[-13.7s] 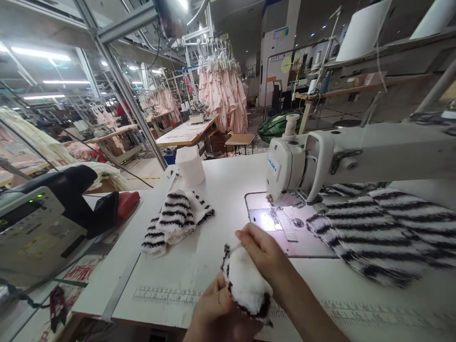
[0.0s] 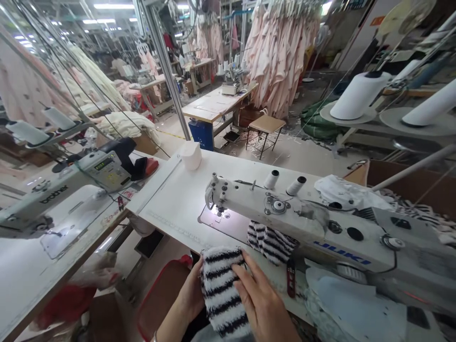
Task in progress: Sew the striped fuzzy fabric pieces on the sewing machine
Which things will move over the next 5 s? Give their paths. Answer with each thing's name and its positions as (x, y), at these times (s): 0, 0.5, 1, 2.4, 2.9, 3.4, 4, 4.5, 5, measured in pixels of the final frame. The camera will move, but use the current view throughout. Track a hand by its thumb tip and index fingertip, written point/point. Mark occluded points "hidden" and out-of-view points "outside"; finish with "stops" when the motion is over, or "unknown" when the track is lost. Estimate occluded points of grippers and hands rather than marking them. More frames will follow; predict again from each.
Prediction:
stack of striped fuzzy fabric pieces: (225, 290) (221, 259) (235, 246) (235, 243) (237, 244) (238, 244) (236, 251) (246, 285) (245, 259)
left hand: (207, 257)/(219, 261) (206, 254)/(198, 238) (227, 235)/(226, 226) (225, 242)/(219, 227) (220, 241)/(219, 230) (212, 236)/(218, 229) (223, 253)/(217, 233) (231, 297)/(230, 268) (208, 226)/(215, 227)
right hand: (236, 283)/(231, 261) (235, 251)/(228, 251) (241, 246)/(235, 242) (257, 249)/(256, 245) (279, 254)/(276, 249) (247, 248)/(252, 241) (241, 260)/(246, 246) unknown

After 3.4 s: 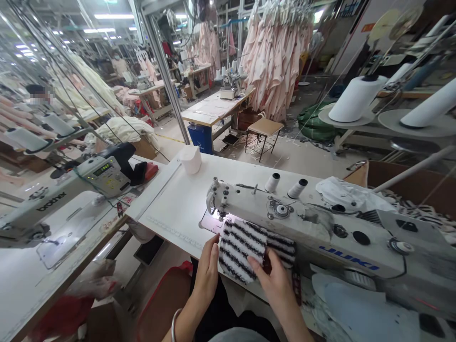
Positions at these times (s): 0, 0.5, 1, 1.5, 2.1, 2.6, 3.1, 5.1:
stack of striped fuzzy fabric pieces: (241, 250) (239, 257) (252, 295) (249, 266) (238, 268) (258, 286) (282, 268) (271, 249)
left hand: (215, 243)/(220, 234) (226, 260)/(219, 239) (236, 308)/(233, 277) (210, 232)/(217, 233) (226, 266)/(217, 243) (247, 303)/(238, 261) (277, 260)/(265, 233) (270, 217)/(270, 215)
right hand: (251, 254)/(255, 247) (245, 268)/(249, 252) unknown

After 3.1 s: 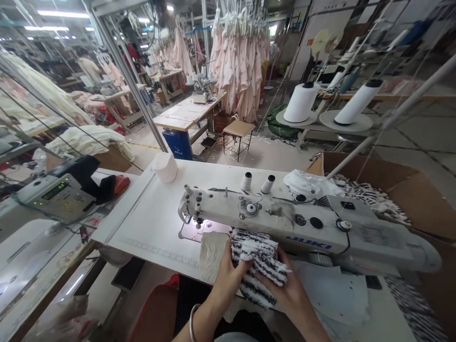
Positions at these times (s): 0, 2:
stack of striped fuzzy fabric pieces: (256, 264) (248, 247)
left hand: (251, 258)/(240, 233) (243, 216)/(245, 214)
right hand: (260, 267)/(272, 241) (256, 246)/(247, 231)

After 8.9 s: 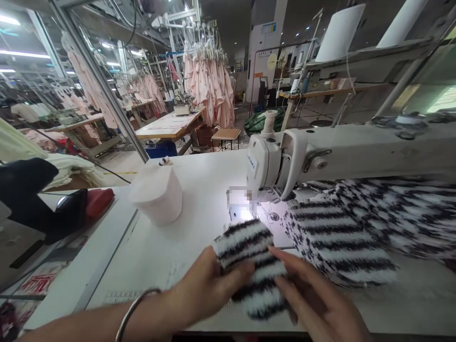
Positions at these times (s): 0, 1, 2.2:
left hand: (257, 262)/(261, 251) (242, 233)/(239, 232) (246, 241)/(257, 232)
right hand: (279, 279)/(267, 254) (262, 271)/(253, 258) unknown

